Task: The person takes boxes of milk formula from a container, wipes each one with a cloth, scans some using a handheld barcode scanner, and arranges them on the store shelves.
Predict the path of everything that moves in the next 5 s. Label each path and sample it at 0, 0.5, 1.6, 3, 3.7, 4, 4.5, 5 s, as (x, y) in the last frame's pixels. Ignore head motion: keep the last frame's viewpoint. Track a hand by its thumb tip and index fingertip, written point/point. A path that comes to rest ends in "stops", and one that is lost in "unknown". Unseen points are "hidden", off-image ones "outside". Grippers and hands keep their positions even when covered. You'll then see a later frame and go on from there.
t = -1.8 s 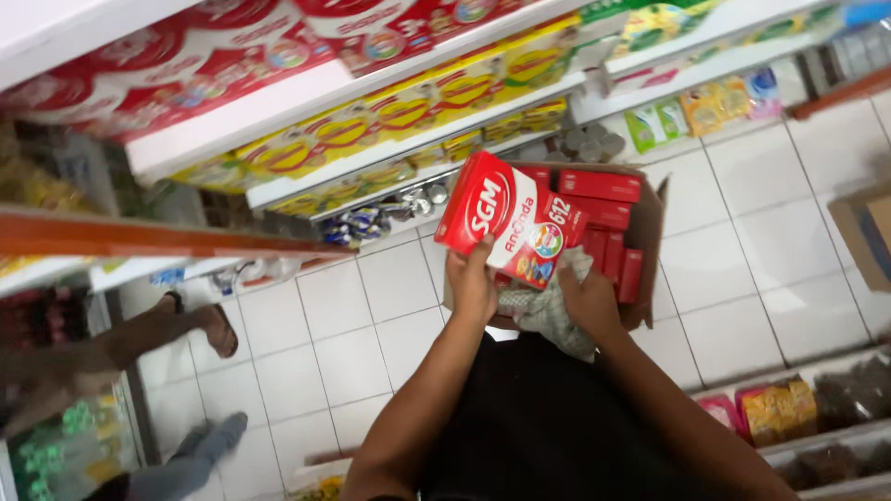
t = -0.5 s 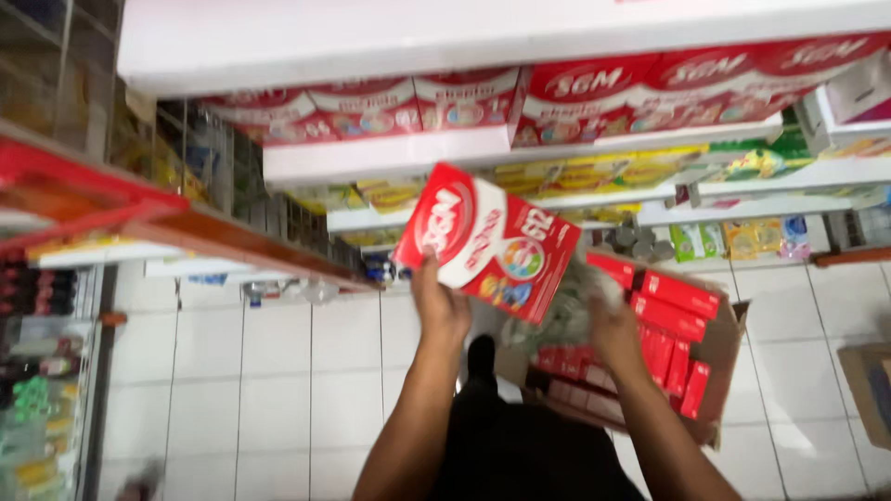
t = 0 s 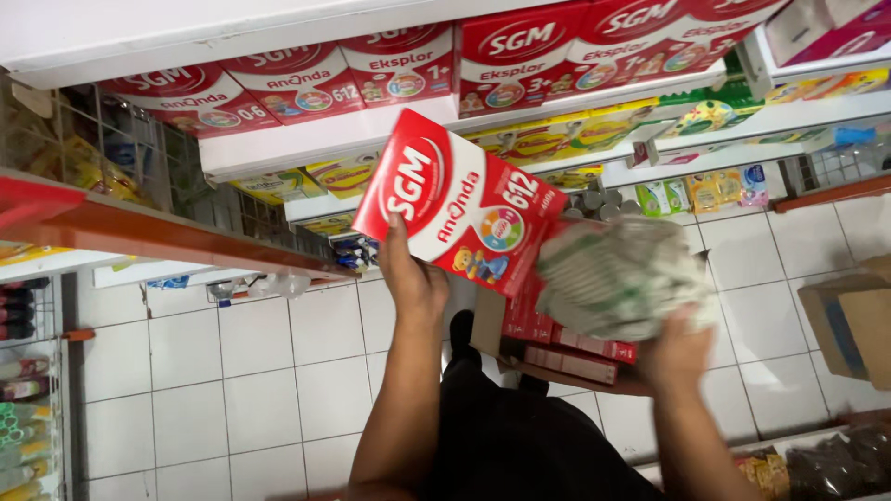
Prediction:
red SGM Ananda 6-12 formula box: (459, 203) (570, 320) (574, 415) (369, 375) (377, 333) (406, 380) (436, 370) (448, 349)
checkered cloth: (620, 276) (608, 328) (615, 354) (424, 414) (408, 388) (482, 373) (516, 284) (498, 168)
left hand: (396, 218)/(407, 198) (586, 348)/(556, 319) (593, 405)/(568, 372) (405, 352)/(423, 323) (361, 380)/(379, 325) (375, 391)/(409, 346) (395, 369)/(413, 340) (402, 356)/(418, 323)
right hand: (674, 299)/(682, 283) (603, 301)/(599, 277) (608, 367)/(601, 336) (408, 451)/(423, 382) (377, 441)/(401, 374) (465, 344)/(471, 323) (519, 211)/(553, 180) (494, 123)/(528, 86)

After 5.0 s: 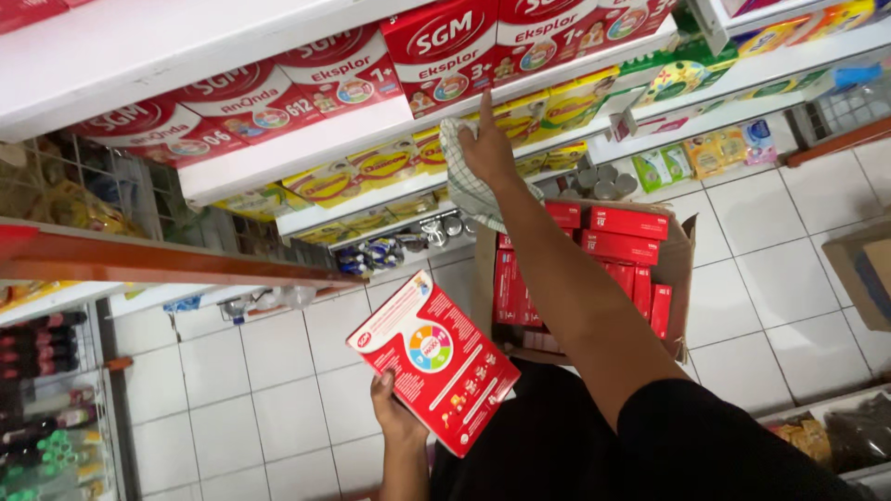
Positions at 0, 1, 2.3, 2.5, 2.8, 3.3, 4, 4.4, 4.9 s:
red SGM Ananda 6-12 formula box: (433, 363) (469, 331) (485, 385) (512, 396) (529, 382) (632, 453) (584, 379) (580, 397) (532, 389)
checkered cloth: (473, 175) (499, 145) (506, 302) (532, 316) (587, 396) (642, 337) (634, 420) (640, 370) (568, 367)
left hand: (386, 376)/(403, 340) (433, 337)/(439, 313) (466, 356)/(474, 341) (477, 377)/(492, 354) (496, 383)/(508, 353) (643, 450)/(612, 407) (563, 373)/(543, 347) (604, 382)/(609, 356) (557, 380)/(576, 351)
right hand: (463, 131)/(493, 90) (497, 111)/(514, 90) (497, 337)/(508, 301) (540, 347)/(558, 316) (594, 409)/(587, 377) (671, 406)/(672, 369) (674, 434)/(653, 405) (635, 438)/(633, 379) (579, 451)/(590, 378)

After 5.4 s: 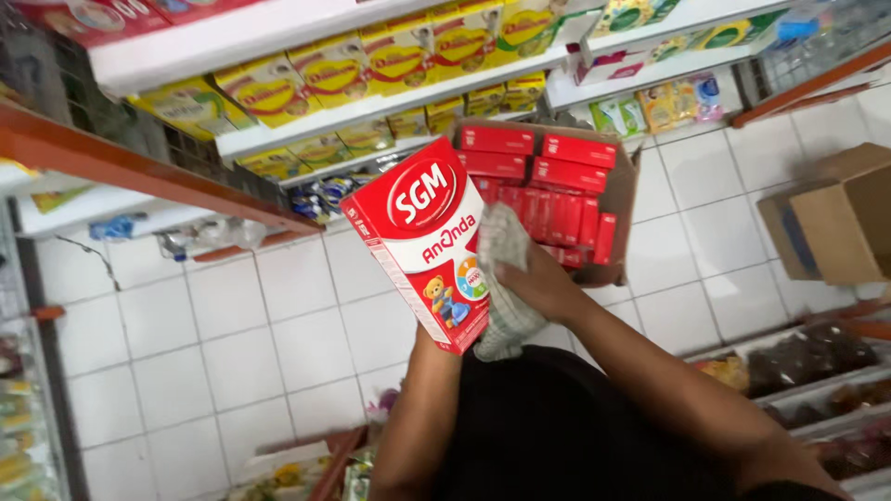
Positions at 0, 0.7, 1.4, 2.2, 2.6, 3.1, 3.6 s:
red SGM Ananda 6-12 formula box: (432, 245) (500, 206) (565, 196) (555, 247) (556, 211) (566, 185) (550, 207)
checkered cloth: (507, 281) (534, 286) stops
black handheld barcode scanner: hidden hidden hidden outside (789, 55) (690, 188) (667, 226)
left hand: (445, 245)/(471, 225) (457, 209)/(477, 188) (554, 206)/(538, 203) (543, 259)/(527, 256) (545, 223)/(524, 220) (539, 200)/(529, 196) (514, 214)/(513, 206)
right hand: (498, 269)/(501, 231) (542, 272)/(537, 258) (700, 137)/(696, 134) outside (777, 86)/(777, 85) (703, 215)/(696, 206) (677, 258)/(668, 248)

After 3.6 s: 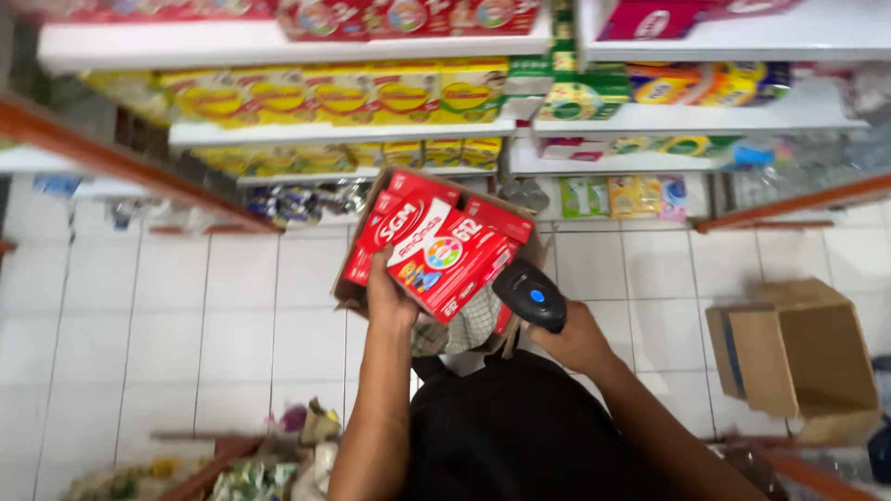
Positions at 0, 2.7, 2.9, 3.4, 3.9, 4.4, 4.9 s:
red SGM Ananda 6-12 formula box: (434, 248) (474, 300) (480, 274) (487, 281) (467, 272) (398, 254) (242, 191)
left hand: (391, 246)/(403, 237) (462, 298)/(446, 291) (464, 269)/(446, 255) (454, 253)/(456, 250) (358, 298)/(371, 292) (340, 289)/(351, 270) (163, 210)/(178, 188)

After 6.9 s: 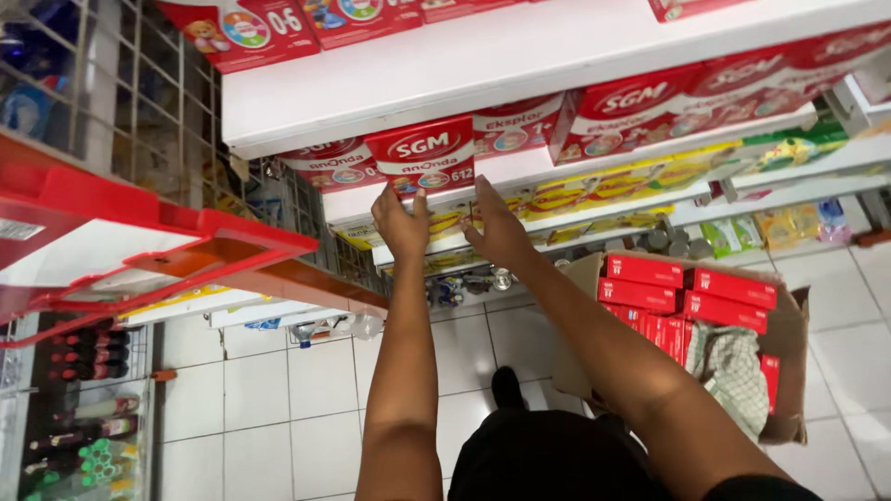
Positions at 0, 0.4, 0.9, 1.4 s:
red SGM Ananda 6-12 formula box: (425, 157) (374, 171) stops
checkered cloth: (732, 376) (732, 376) (742, 398) outside
left hand: (422, 194)/(393, 186) (416, 239)/(389, 224) (646, 400)/(637, 389) (668, 449)/(654, 427)
right hand: (467, 231)/(483, 183) (633, 374)/(633, 363) (712, 438)/(726, 432) outside

